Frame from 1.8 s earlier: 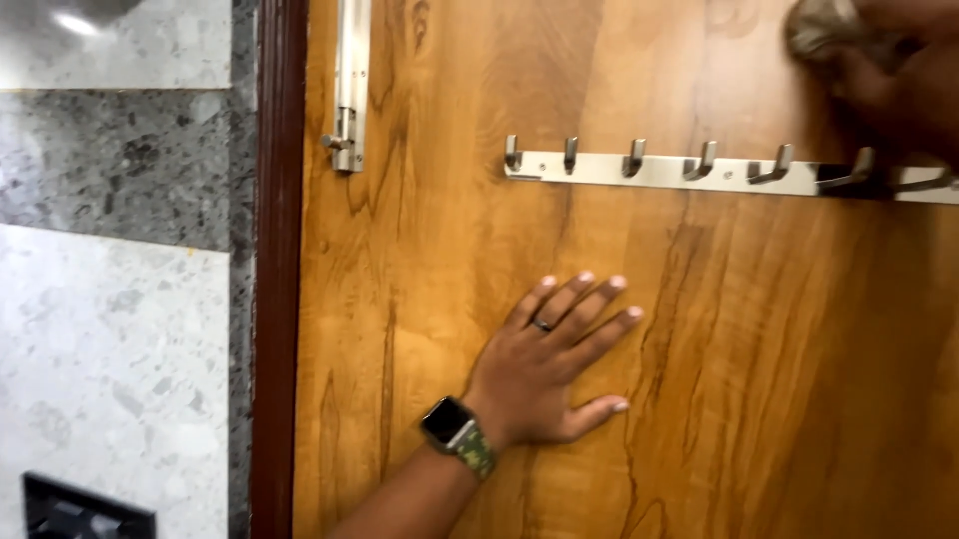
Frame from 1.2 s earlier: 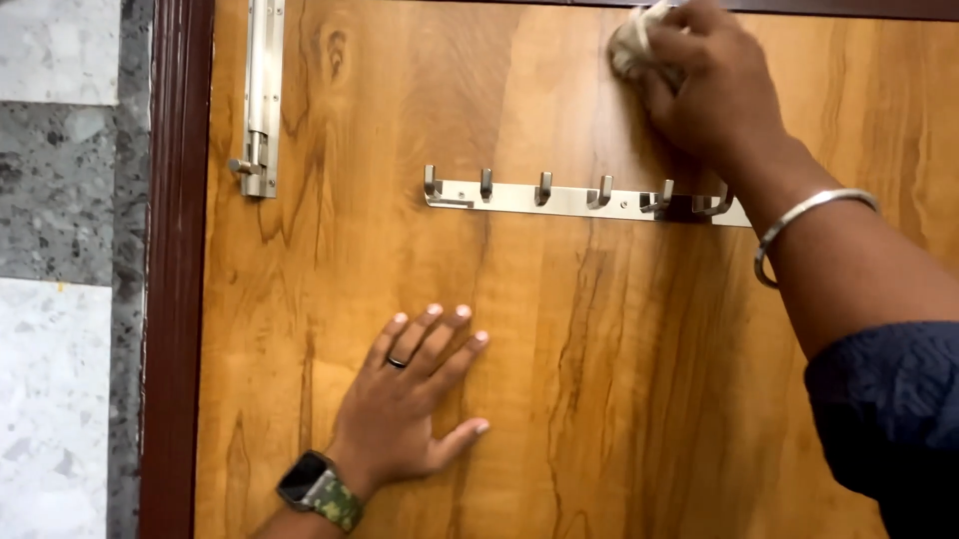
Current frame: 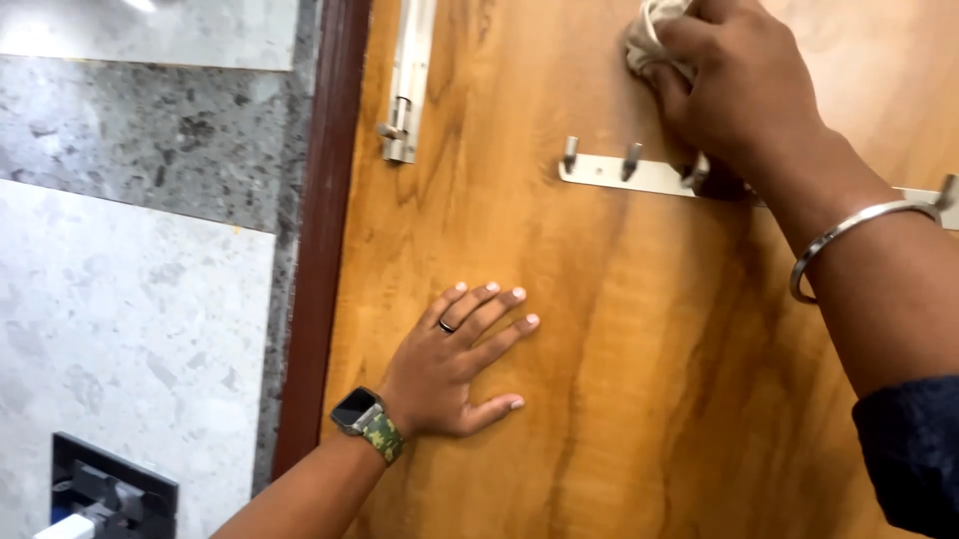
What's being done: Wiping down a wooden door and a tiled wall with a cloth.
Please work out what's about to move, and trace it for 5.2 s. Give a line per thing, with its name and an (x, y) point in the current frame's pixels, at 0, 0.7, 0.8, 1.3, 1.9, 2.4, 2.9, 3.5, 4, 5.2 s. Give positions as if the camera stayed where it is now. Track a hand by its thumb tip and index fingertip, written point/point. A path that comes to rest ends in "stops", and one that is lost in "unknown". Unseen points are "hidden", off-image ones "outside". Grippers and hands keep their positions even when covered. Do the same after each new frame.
crumpled off-white cloth: (656, 37) (563, 8) (527, 18) (441, 74) (388, 207) (388, 228) (381, 309) (349, 452) (332, 512) outside
left hand: (522, 398)/(532, 317) (423, 367)/(420, 297) (420, 367)/(413, 295) (402, 348)/(400, 271) (347, 331)/(353, 264) (335, 328)/(344, 280) (319, 333)/(342, 286) (339, 336)/(355, 288) (348, 337)/(358, 287) (339, 339)/(355, 288)
right hand: (668, 59)/(671, 45) (565, 20)/(583, 30) (525, 39)/(537, 46) (450, 88)/(449, 88) (393, 224)/(379, 205) (391, 248)/(384, 241) (379, 336)/(377, 323) (359, 478)/(344, 454) (344, 538)/(329, 510) outside

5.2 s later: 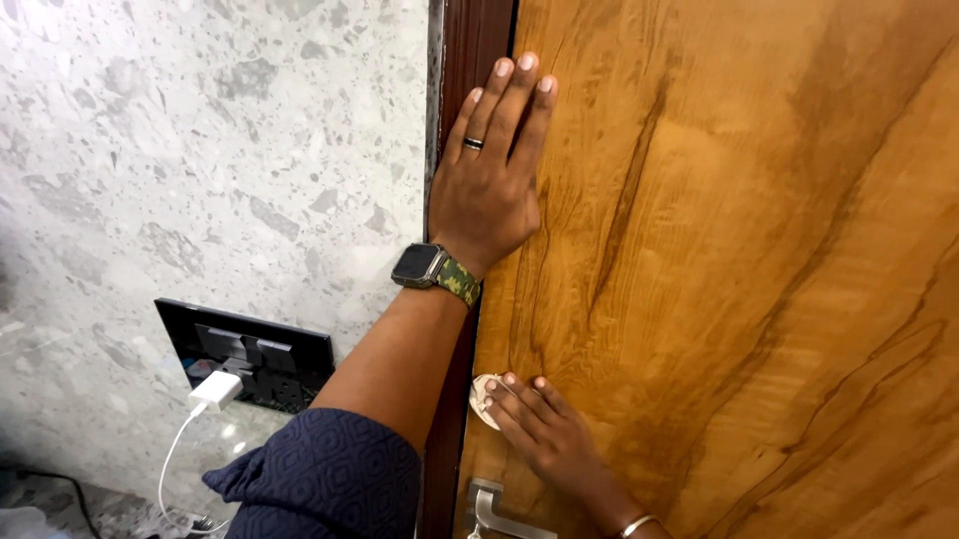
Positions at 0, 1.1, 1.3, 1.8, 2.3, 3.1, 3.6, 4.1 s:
crumpled off-white cloth: (489, 400) (650, 338) (647, 338) (554, 417) (599, 406) (685, 451) (721, 463) (783, 474)
left hand: (514, 157)/(549, 83) (508, 160)/(540, 84) (512, 159)/(538, 78) (513, 156)/(545, 81) (517, 154)/(547, 79) (512, 157)/(545, 80) (505, 145)/(527, 79) (490, 154)/(509, 121)
right hand: (508, 425)/(490, 400) (649, 373)/(647, 344) (646, 376)/(645, 342) (565, 449)/(554, 417) (599, 444)/(599, 412) (678, 482)/(689, 452) (707, 485)/(720, 471) (760, 490)/(781, 478)

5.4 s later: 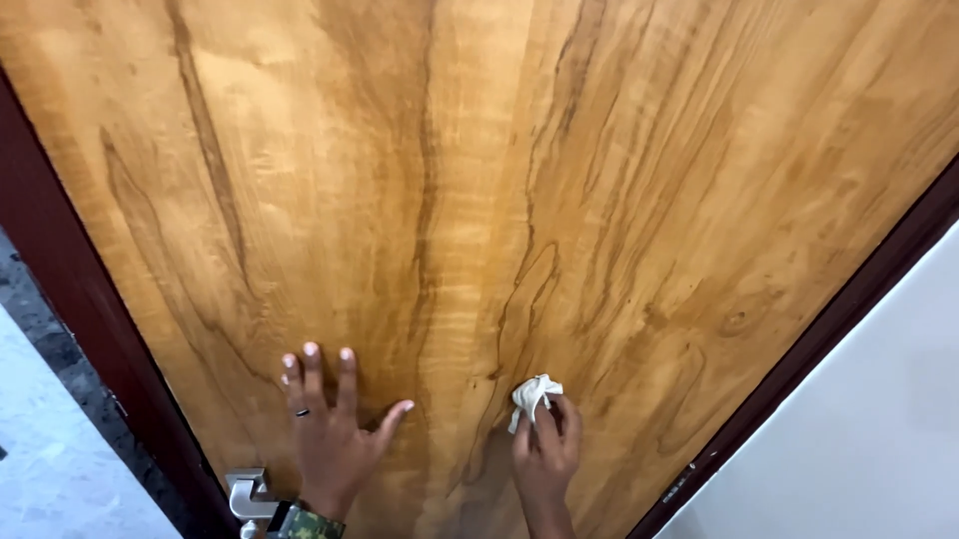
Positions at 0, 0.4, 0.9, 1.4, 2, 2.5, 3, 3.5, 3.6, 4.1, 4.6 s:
crumpled off-white cloth: (535, 398) (526, 398) (581, 389) (587, 389) (591, 411) (625, 414) (631, 420) (638, 424) (635, 425) (653, 424) (670, 418)
left hand: (411, 401)/(348, 351) (451, 410)/(406, 358) (456, 408)/(417, 356) (437, 394)/(396, 343) (458, 402)/(421, 361) (474, 406)/(428, 362) (480, 409)/(434, 365) (488, 412)/(442, 366) (488, 413)/(447, 367) (495, 415)/(449, 368) (492, 412)/(455, 371)
right hand: (530, 415)/(539, 396) (525, 419)/(529, 398) (576, 410)/(584, 391) (575, 406)/(587, 388) (583, 424)/(595, 411) (614, 427)/(629, 414) (624, 436)/(634, 422) (634, 437)/(645, 423) (634, 440)/(645, 424) (649, 435)/(659, 423) (668, 429)/(676, 421)

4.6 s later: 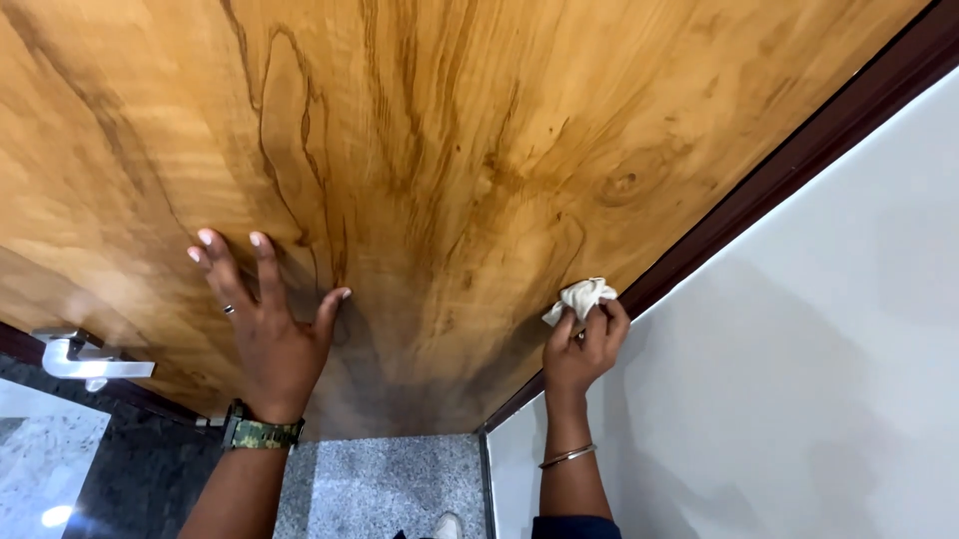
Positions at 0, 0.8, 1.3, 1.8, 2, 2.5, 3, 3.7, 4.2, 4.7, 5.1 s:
crumpled off-white cloth: (581, 299) (595, 290) (635, 269) (632, 262) (608, 266) (628, 249) (647, 228) (678, 201) (661, 180) (584, 208) (600, 206)
left hand: (345, 286)/(262, 235) (350, 284)/(269, 234) (356, 286)/(271, 230) (354, 287)/(274, 233) (358, 287)/(279, 235) (359, 287)/(283, 236) (350, 286)/(270, 233) (350, 289)/(267, 236) (357, 284)/(288, 227) (351, 286)/(287, 230) (352, 286)/(297, 233)
right hand: (578, 311)/(588, 304) (585, 303)/(599, 290) (617, 285)/(633, 272) (615, 280)/(635, 260) (601, 281)/(617, 266) (620, 266)/(639, 249) (635, 247)/(658, 226) (654, 221)/(679, 198) (635, 210)/(663, 185) (577, 238)/(592, 209) (584, 236)/(607, 211)

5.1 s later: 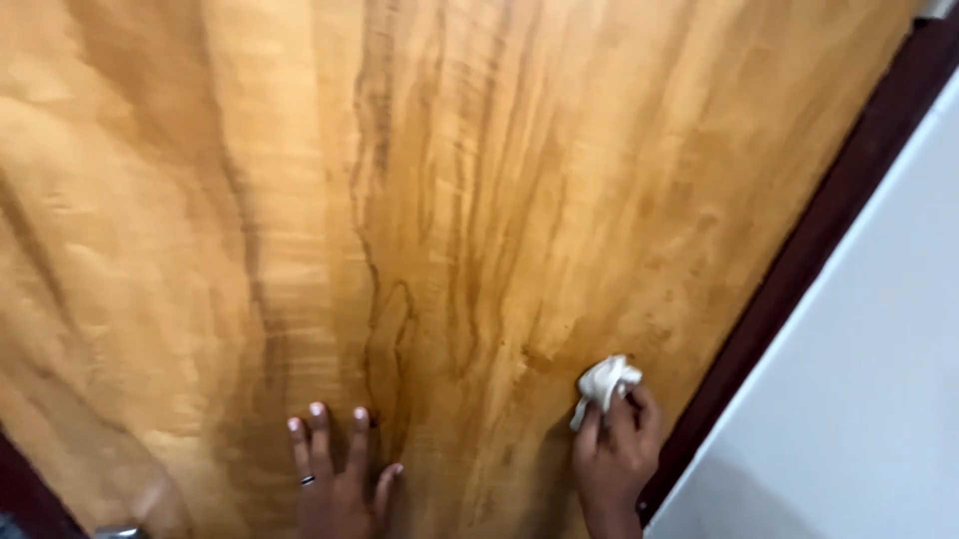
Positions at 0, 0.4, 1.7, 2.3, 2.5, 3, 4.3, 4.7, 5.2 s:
crumpled off-white cloth: (605, 382) (575, 397) (439, 418) (360, 446) (345, 481) (335, 485) (272, 511) (266, 523) (256, 537)
left hand: (401, 466)/(365, 417) (404, 470)/(377, 417) (283, 485)/(281, 438) (246, 505)/(251, 451) (240, 499)/(251, 448) (236, 507)/(249, 450) outside/(180, 481) outside/(169, 490) outside/(154, 506)
right hand: (597, 408)/(611, 385) (568, 418)/(571, 398) (439, 436)/(447, 420) (360, 460)/(357, 455) (351, 499)/(346, 489) (336, 505)/(329, 500) (272, 533)/(266, 514) outside/(262, 528) outside/(258, 529)

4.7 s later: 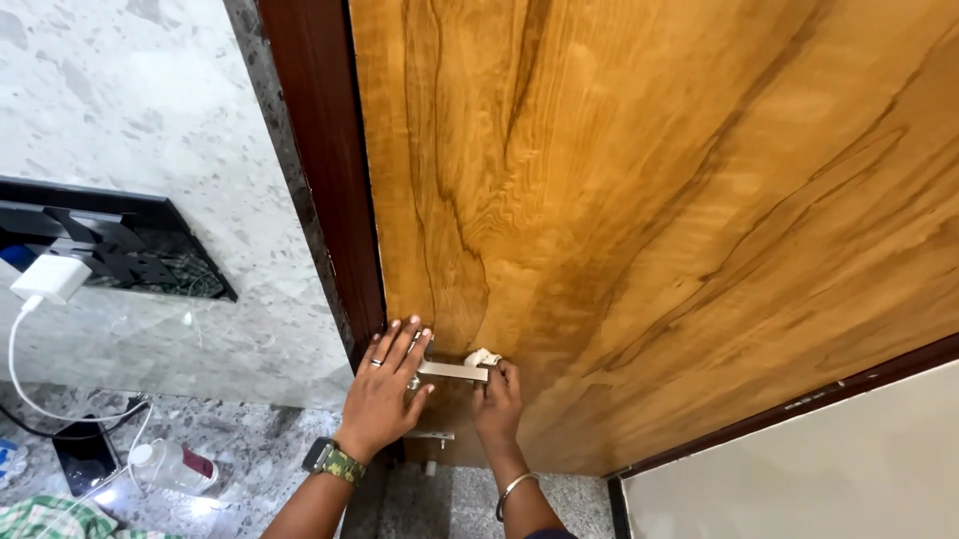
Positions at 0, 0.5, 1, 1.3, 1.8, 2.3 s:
crumpled off-white cloth: (481, 361) (464, 369) (501, 369) (516, 372) (461, 326) (373, 326)
left hand: (427, 386)/(426, 329) (417, 388)/(414, 341) (426, 379)/(400, 345) (423, 374)/(407, 353) (411, 371)/(380, 347) (397, 381)/(375, 348)
right hand: (481, 385)/(481, 365) (451, 378)/(465, 363) (491, 368)/(503, 369) (505, 369)/(517, 366) (456, 338)/(459, 333) (389, 346)/(376, 326)

